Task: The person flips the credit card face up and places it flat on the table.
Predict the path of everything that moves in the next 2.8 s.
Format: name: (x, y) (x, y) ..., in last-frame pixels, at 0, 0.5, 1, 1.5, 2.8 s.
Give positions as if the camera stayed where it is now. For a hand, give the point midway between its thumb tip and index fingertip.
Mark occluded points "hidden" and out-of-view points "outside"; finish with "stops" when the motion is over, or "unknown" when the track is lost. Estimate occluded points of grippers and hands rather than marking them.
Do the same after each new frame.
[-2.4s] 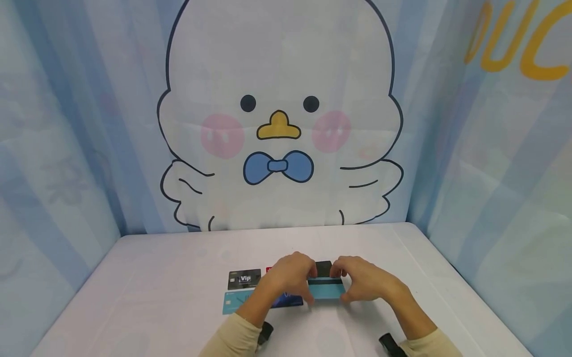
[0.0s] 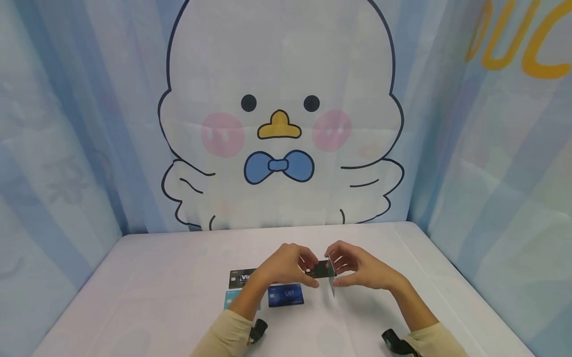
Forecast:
light blue credit card: (332, 277) (329, 270) (327, 268) (326, 273) (327, 289)
left hand: (319, 274) (320, 275) (320, 276) (318, 279) (319, 289)
right hand: (331, 267) (333, 262) (334, 261) (334, 269) (334, 288)

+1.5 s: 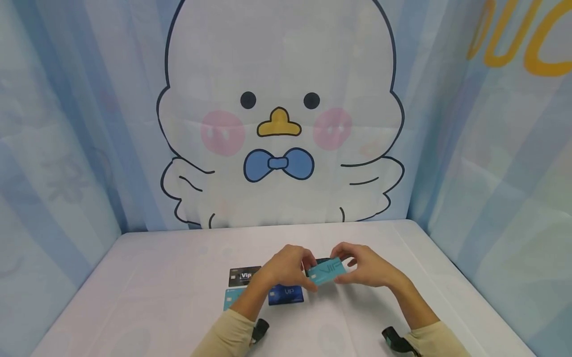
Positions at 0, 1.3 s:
light blue credit card: (326, 271) (327, 287)
right hand: (334, 267) (334, 286)

